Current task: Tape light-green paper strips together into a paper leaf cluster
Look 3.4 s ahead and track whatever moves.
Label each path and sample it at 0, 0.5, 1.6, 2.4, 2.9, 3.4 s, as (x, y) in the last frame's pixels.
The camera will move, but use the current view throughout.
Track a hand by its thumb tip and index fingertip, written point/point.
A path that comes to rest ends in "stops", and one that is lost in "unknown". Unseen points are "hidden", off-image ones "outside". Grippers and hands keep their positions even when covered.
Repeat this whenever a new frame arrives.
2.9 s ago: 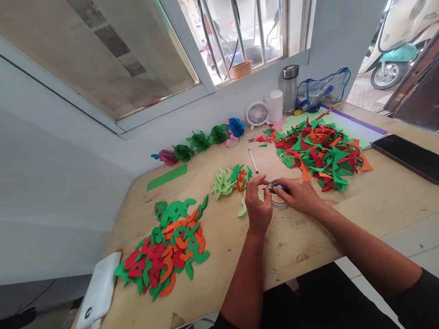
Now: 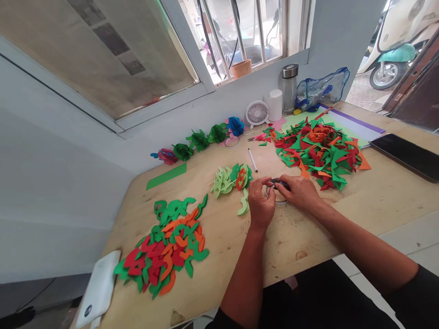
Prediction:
small black-handled scissors: (276, 182) (277, 182) (276, 180) (273, 181) (274, 186) (279, 193)
left hand: (271, 189)/(272, 180) (271, 189)/(271, 180) (274, 186)/(274, 185) (273, 183)/(272, 189) (268, 181)/(268, 187) (264, 181)/(270, 186)

